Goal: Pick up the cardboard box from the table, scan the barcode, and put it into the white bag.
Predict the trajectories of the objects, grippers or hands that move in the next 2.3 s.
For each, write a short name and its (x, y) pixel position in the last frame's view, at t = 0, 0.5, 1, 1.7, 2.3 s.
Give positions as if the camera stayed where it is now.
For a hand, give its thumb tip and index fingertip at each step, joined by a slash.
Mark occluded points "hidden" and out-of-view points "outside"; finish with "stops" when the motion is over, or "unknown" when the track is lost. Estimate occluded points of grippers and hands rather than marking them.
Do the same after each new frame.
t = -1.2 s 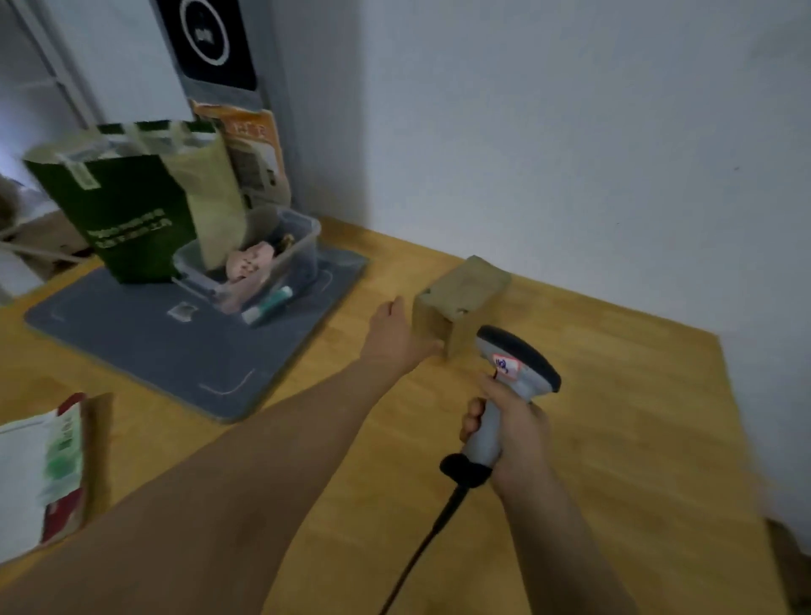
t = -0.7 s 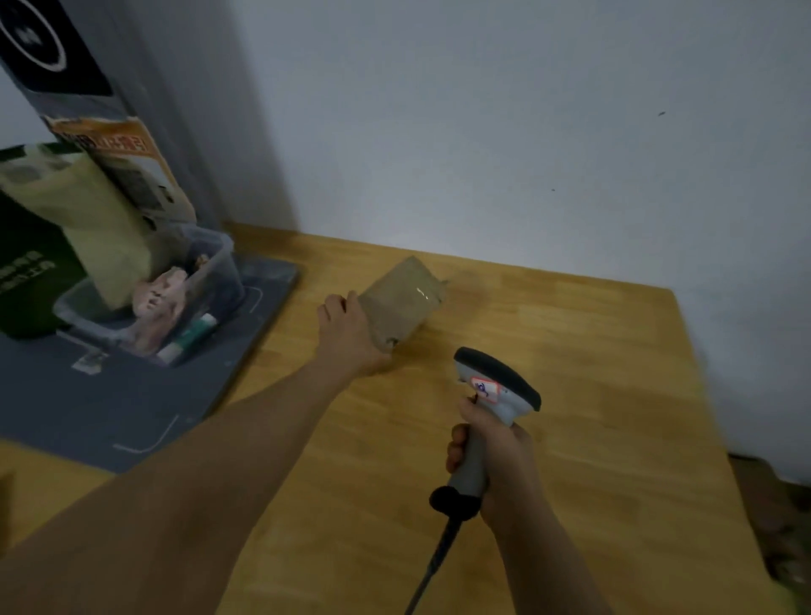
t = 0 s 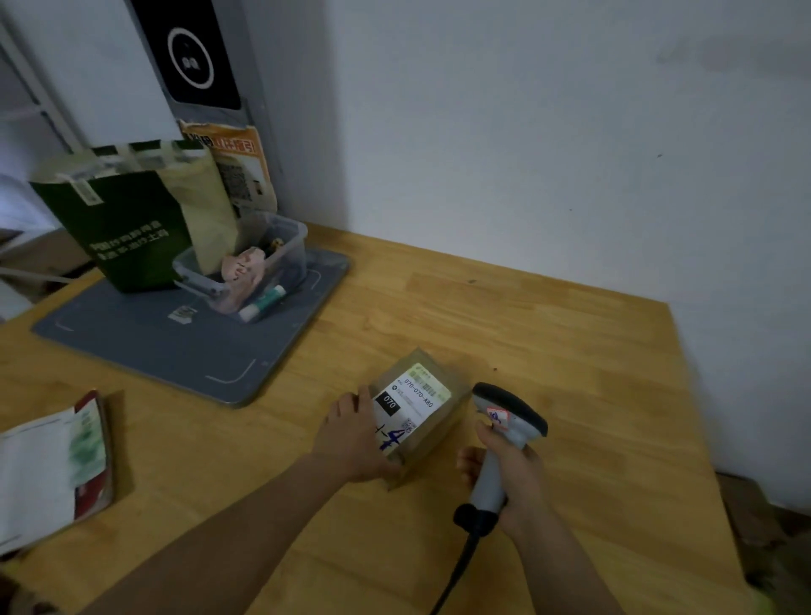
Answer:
small brown cardboard box with shipping label: (413, 406) (304, 374) (210, 393) outside outside
gray and black barcode scanner: (498, 444) (365, 450) (263, 476) outside (222, 567)
left hand: (406, 463)/(364, 375) (311, 463)/(241, 377) (234, 461)/(129, 386) outside (73, 583)/(45, 554)
right hand: (472, 429)/(469, 441) (328, 432)/(328, 458) (215, 455)/(224, 480) outside (189, 595)/(196, 563)

